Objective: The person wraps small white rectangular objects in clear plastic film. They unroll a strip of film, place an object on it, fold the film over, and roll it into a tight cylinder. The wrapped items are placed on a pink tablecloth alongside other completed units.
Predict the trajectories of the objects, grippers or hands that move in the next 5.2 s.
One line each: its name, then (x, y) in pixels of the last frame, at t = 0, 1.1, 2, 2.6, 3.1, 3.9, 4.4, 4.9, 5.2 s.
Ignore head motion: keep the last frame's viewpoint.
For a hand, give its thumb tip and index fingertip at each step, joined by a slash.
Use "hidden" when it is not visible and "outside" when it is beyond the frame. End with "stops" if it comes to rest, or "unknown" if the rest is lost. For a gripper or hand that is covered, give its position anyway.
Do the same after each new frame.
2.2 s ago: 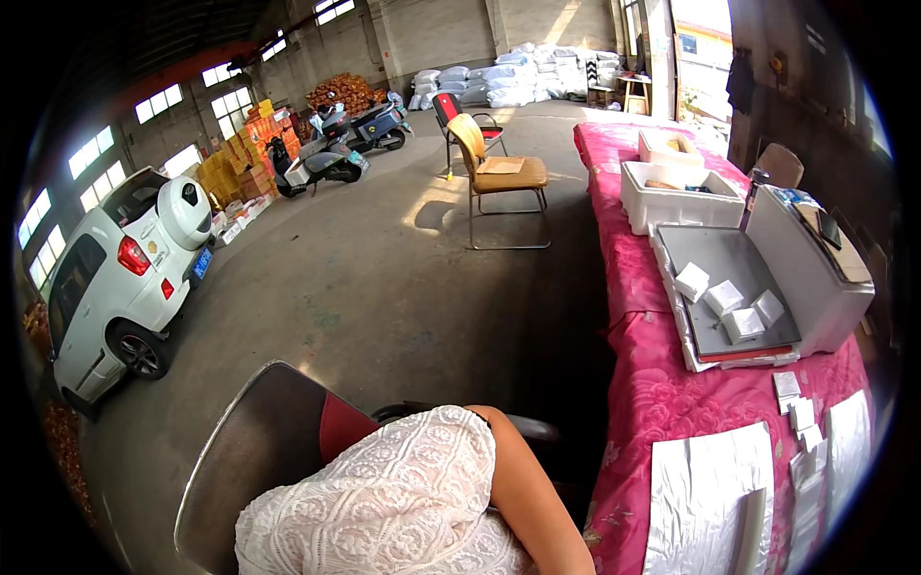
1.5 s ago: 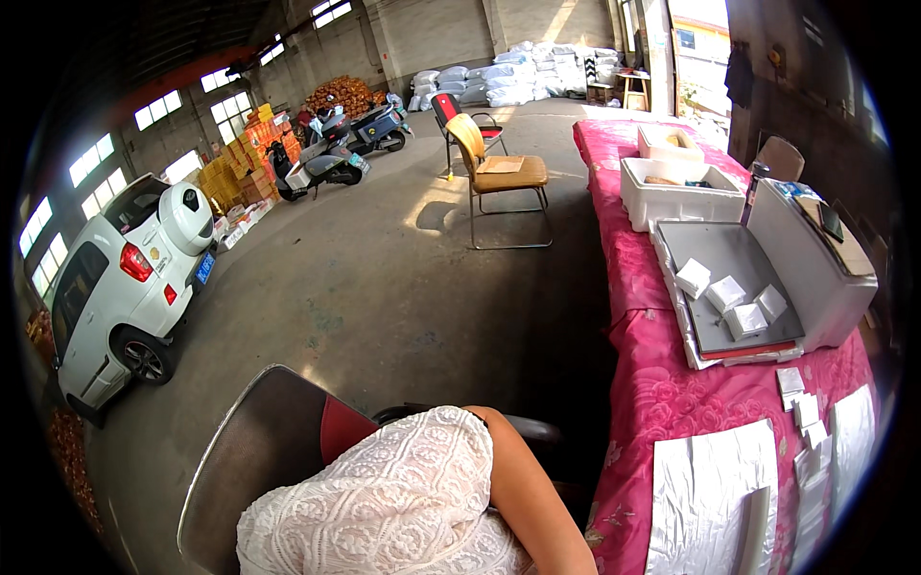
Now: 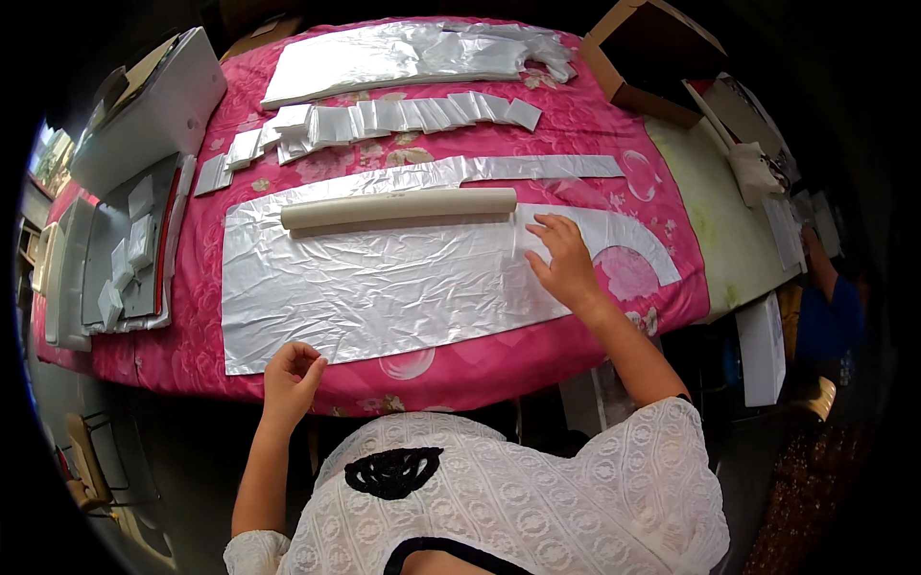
white plastic tube: (399, 208) (393, 215) (449, 282) (460, 287) (461, 285) (461, 285) (461, 285) (461, 285) (462, 294)
thin translucent plastic apron: (417, 276) (433, 288) (400, 270) (421, 271) (427, 272) (390, 269) (388, 264) (382, 265) (365, 280)
left hand: (323, 359)/(316, 357) (380, 230)/(388, 194) (457, 294)/(446, 244) (479, 307)/(470, 251) (498, 301)/(489, 256) (458, 309)/(454, 296) (436, 304)/(435, 292) (397, 308)/(400, 296) (289, 309)/(294, 296)
right hand: (528, 258)/(530, 228) (673, 180)/(673, 177) (464, 290)/(468, 255) (649, 250)/(652, 242) (571, 267)/(576, 259) (455, 328)/(459, 305) (619, 262)/(621, 249) (513, 356)/(522, 355) (468, 397)/(484, 392)

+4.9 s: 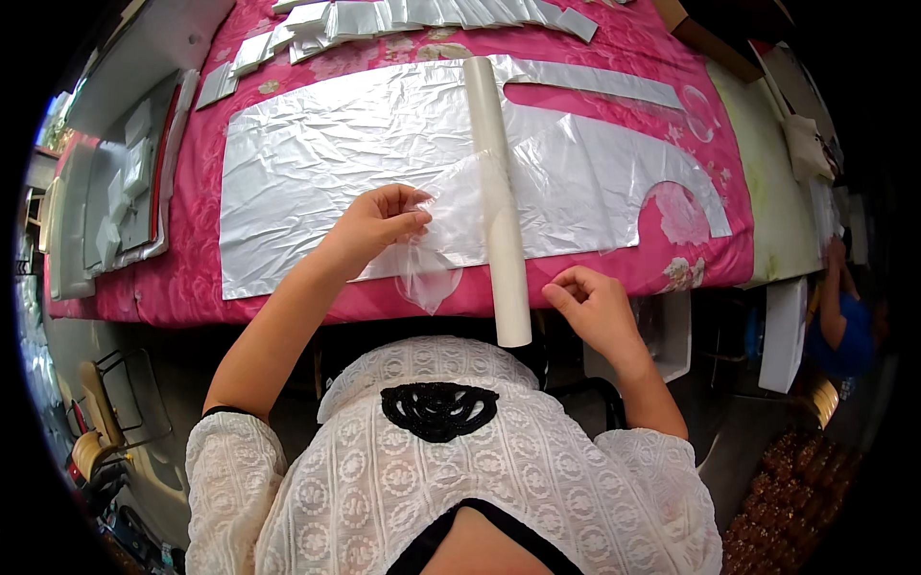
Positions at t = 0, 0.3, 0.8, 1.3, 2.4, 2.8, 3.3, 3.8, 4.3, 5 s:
white plastic tube: (498, 198) (501, 208) (498, 201) (511, 178) (496, 203) stops
thin translucent plastic apron: (410, 170) (390, 187) (360, 183) (350, 180) (350, 180) (375, 172) (377, 170) (375, 170) (365, 181) (357, 165)
left hand: (424, 217)/(429, 204) (298, 218)/(305, 204) (341, 196)/(345, 159) (512, 217)/(493, 163) (486, 224)/(474, 176) (484, 228)/(476, 179) unknown
right hand: (553, 286)/(562, 286) (498, 329)/(514, 323) (506, 326)/(519, 323) (520, 312)/(525, 316) (519, 269)/(538, 269) (493, 106)/(501, 130) (589, 51)/(578, 51) (716, 36)/(699, 27) (299, 117)/(321, 83) (257, 243)/(248, 194)

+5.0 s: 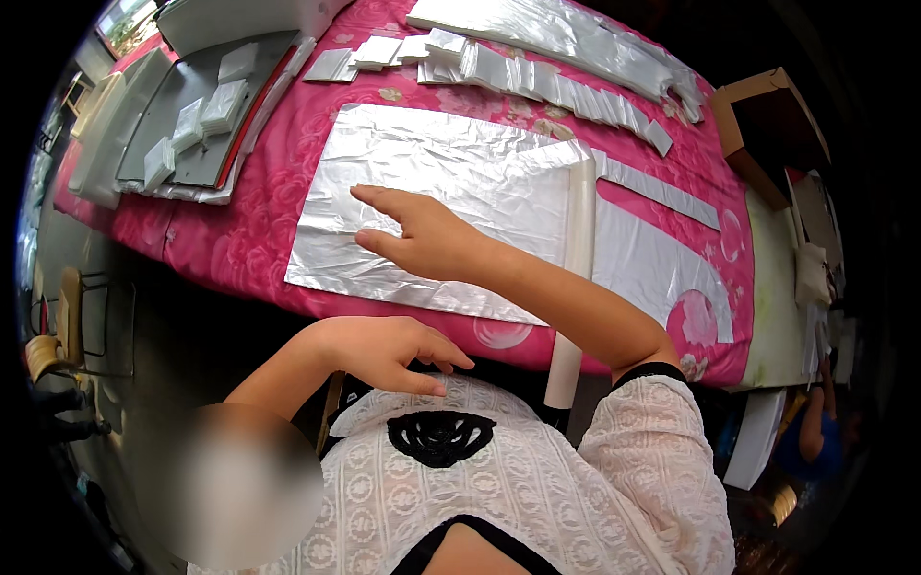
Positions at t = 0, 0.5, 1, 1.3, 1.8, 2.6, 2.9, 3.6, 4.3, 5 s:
white plastic tube: (577, 280) (575, 281) (569, 279) (530, 263) (401, 243) (337, 235) (380, 214) (436, 240) (432, 280) (420, 306)
thin translucent plastic apron: (446, 201) (455, 210) (448, 210) (443, 227) (390, 216) (358, 202) (397, 180) (450, 201) (448, 244) (444, 266)
left hand: (444, 386)/(469, 360) (553, 154)/(544, 148) (547, 149)/(541, 161) (467, 153)/(475, 156) (313, 327)/(321, 308) (331, 351)/(348, 316) (393, 339)/(380, 305) (419, 365)/(425, 336) (409, 336)/(405, 343) (401, 366)/(396, 354)
right hand: (362, 241)/(358, 190) (584, 287)/(585, 254) (575, 302)/(579, 264) (502, 298)/(490, 262) (427, 241)/(403, 206) (327, 166)/(352, 146) (363, 154)/(375, 145) (441, 160)/(444, 155) (482, 172)/(483, 171) (508, 185)/(511, 193)

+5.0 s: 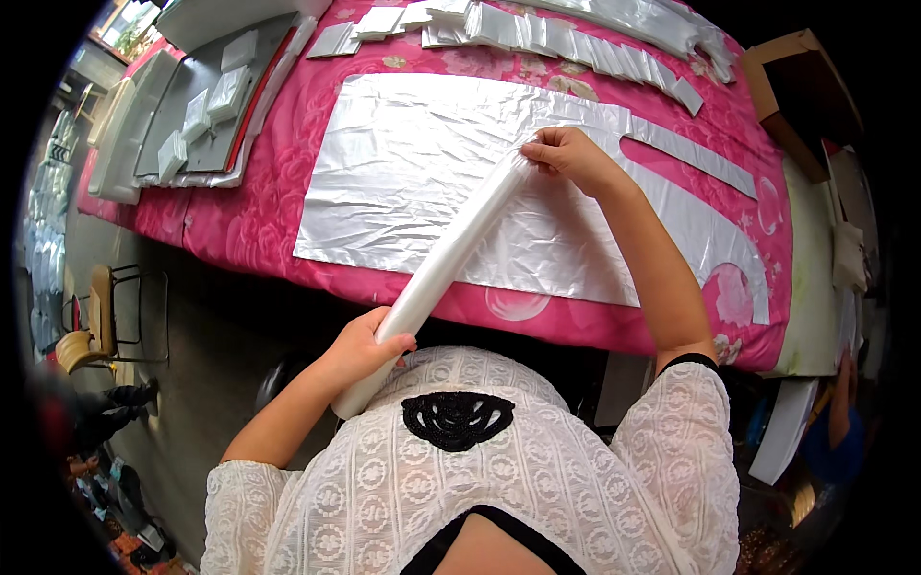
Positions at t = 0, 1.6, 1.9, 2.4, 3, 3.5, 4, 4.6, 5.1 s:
white plastic tube: (435, 276) (515, 222) (626, 186) (516, 236) (538, 141) stops
thin translucent plastic apron: (463, 234) (523, 186) (517, 214) (521, 211) (513, 248) (514, 249) (523, 223) (520, 205) (525, 204)
left hand: (413, 339)/(411, 326) (517, 354)/(528, 277) (508, 352)/(531, 280) (503, 331)/(532, 296) (481, 334)/(510, 312) (480, 318)/(516, 273) (496, 238)/(497, 209) (518, 282)/(516, 220) (498, 240)/(516, 212)
right hand: (525, 146)/(529, 155) (538, 236)/(532, 197) (634, 214)/(636, 179) (551, 250)/(528, 216) (550, 249)/(523, 227) (531, 281)/(518, 258) (538, 239)/(537, 240) (540, 229)/(553, 199) (550, 214)/(531, 194)

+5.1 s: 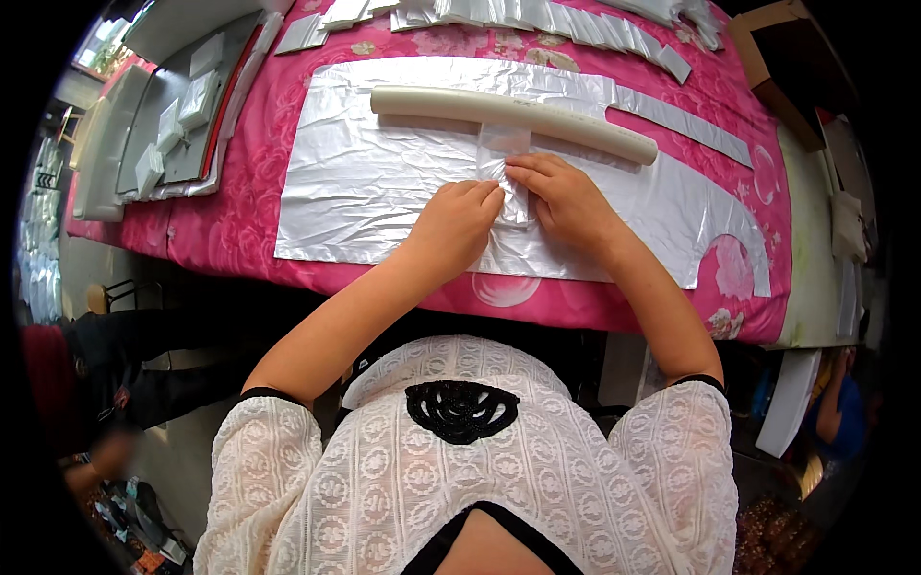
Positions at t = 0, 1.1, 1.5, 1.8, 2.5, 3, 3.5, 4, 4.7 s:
white plastic tube: (517, 115) (517, 115) (517, 115) (517, 115) (517, 115) (517, 115) (517, 115) (531, 169) (582, 205)
thin translucent plastic apron: (508, 184) (502, 196) (511, 200) (513, 195) (631, 93) (677, 56) (674, 62) (685, 68) (685, 68)
thin translucent plastic apron: (449, 165) (449, 165) (449, 165) (449, 165) (449, 165) (449, 165) (449, 165) (449, 165) (531, 192)
left hand: (483, 223)/(499, 192) (479, 206)/(457, 163) (533, 243)/(504, 166) (536, 251)/(500, 163) (408, 322)/(418, 326) (438, 299)/(440, 265) (436, 287)/(443, 251) (545, 243)/(541, 169) (596, 264)/(603, 204)
right hand: (536, 192)/(514, 172) (519, 197)/(529, 222) (517, 198)/(529, 220) (533, 225)/(552, 218) (392, 321)/(381, 281) (679, 64)/(680, 64) (648, 68)/(662, 53) (575, 248)/(583, 207) (744, 246)/(750, 247)

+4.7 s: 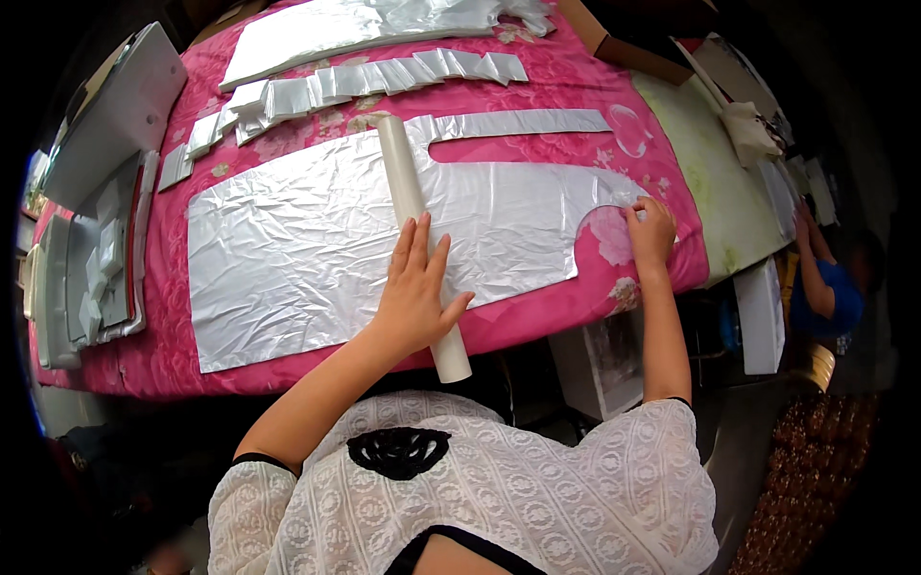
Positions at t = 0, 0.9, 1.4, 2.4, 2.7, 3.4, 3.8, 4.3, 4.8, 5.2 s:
thin translucent plastic apron: (381, 252) (326, 252) (321, 248) (322, 247) (321, 246) (312, 241) (296, 248) (296, 248) (296, 248) (302, 241)
left hand: (463, 294)/(448, 237) (231, 286)/(233, 279) (401, 278)/(397, 233) (412, 287)/(400, 240) unknown
right hand: (629, 208)/(637, 206) (441, 363)/(464, 358) (447, 370)/(469, 366) (540, 90)/(524, 89) (603, 52)/(582, 45) (197, 327)/(193, 278) (360, 308)/(334, 267) (418, 305)/(394, 259) (427, 292)/(402, 265) (428, 303)/(409, 270)

